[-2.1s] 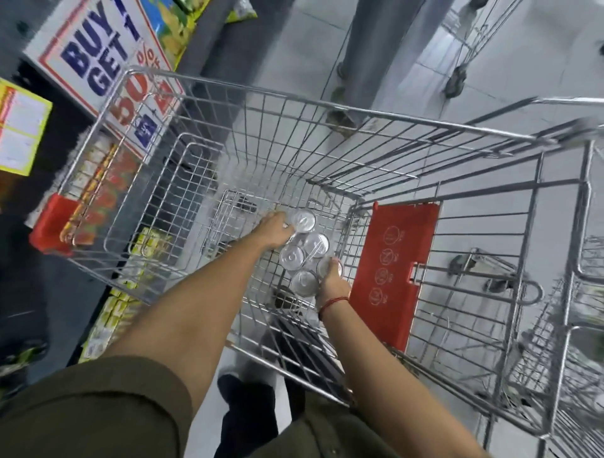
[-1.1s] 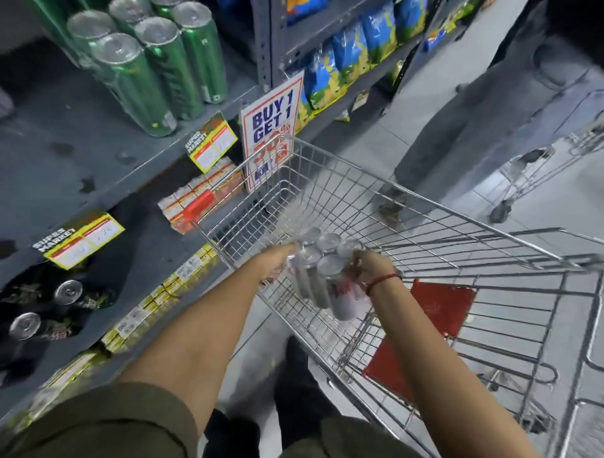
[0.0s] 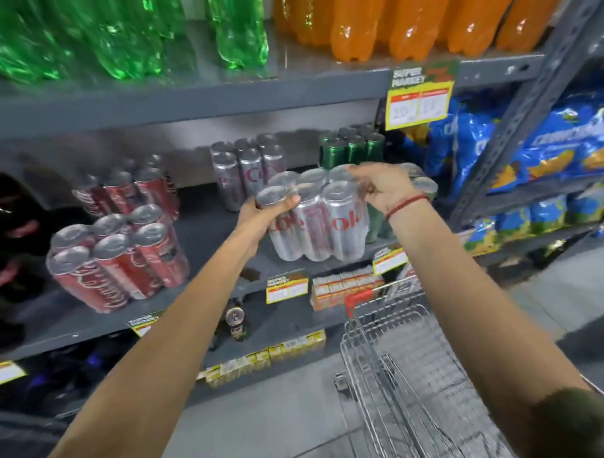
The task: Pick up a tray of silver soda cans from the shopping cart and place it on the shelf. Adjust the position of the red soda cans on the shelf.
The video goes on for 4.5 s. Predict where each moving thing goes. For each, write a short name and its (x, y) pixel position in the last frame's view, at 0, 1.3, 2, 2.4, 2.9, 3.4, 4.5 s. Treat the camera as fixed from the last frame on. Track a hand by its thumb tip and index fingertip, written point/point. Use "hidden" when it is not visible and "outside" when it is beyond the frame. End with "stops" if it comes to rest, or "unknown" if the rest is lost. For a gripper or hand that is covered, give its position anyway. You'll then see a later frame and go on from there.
six-pack of silver soda cans: (314, 213) (278, 223) stops
left hand: (299, 199)/(287, 197) (269, 273)/(244, 245) (269, 275)/(248, 250) (249, 274)/(224, 251) (128, 308)/(89, 286) (116, 312)/(93, 291) (113, 318)/(89, 297)
right hand: (343, 176)/(342, 173) (300, 266)/(314, 230) (303, 266)/(315, 233) (298, 266)/(315, 248) (163, 295)/(191, 250) (158, 303)/(182, 261) (161, 307)/(182, 272)

